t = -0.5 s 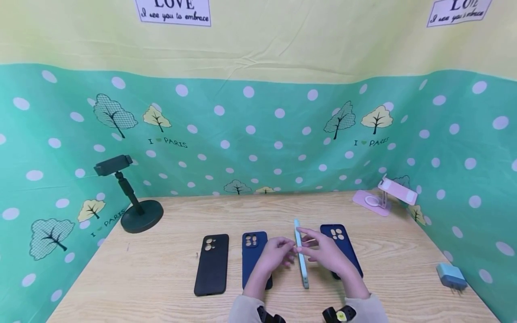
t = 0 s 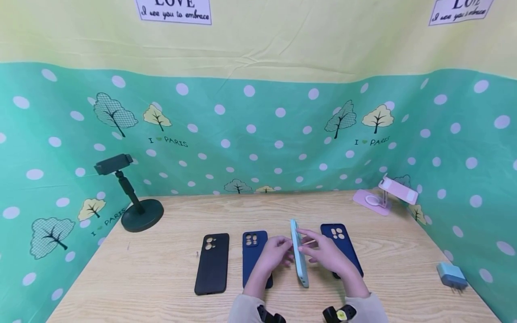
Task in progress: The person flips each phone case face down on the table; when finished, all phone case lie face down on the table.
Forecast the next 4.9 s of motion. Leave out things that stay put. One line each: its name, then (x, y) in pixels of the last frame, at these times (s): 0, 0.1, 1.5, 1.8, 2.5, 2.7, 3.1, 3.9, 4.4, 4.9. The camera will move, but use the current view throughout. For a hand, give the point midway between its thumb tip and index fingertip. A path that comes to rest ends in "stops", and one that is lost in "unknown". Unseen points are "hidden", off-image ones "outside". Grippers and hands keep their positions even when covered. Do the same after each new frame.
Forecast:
left hand: (292, 245) (292, 244) (283, 250) (281, 253) (281, 255) (281, 254) (281, 252) (319, 255) (330, 256) (333, 260)
right hand: (295, 241) (295, 241) (304, 250) (304, 252) (304, 251) (304, 250) (309, 246) (355, 242) stops

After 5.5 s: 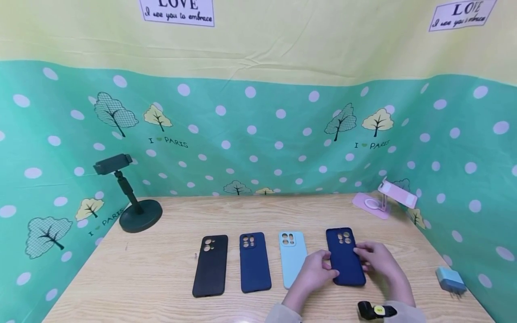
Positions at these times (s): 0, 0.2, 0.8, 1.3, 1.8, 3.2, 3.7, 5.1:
navy blue phone case: (345, 257) (346, 256) (349, 254) (345, 254) (342, 253) (338, 253) (334, 253) (331, 253)
left hand: (334, 265) (336, 266) (337, 267) (338, 267) (335, 257) (334, 254) (334, 249) (324, 254)
right hand: (356, 250) (355, 247) (354, 242) (346, 241) (343, 239) (340, 243) (337, 246) (336, 253)

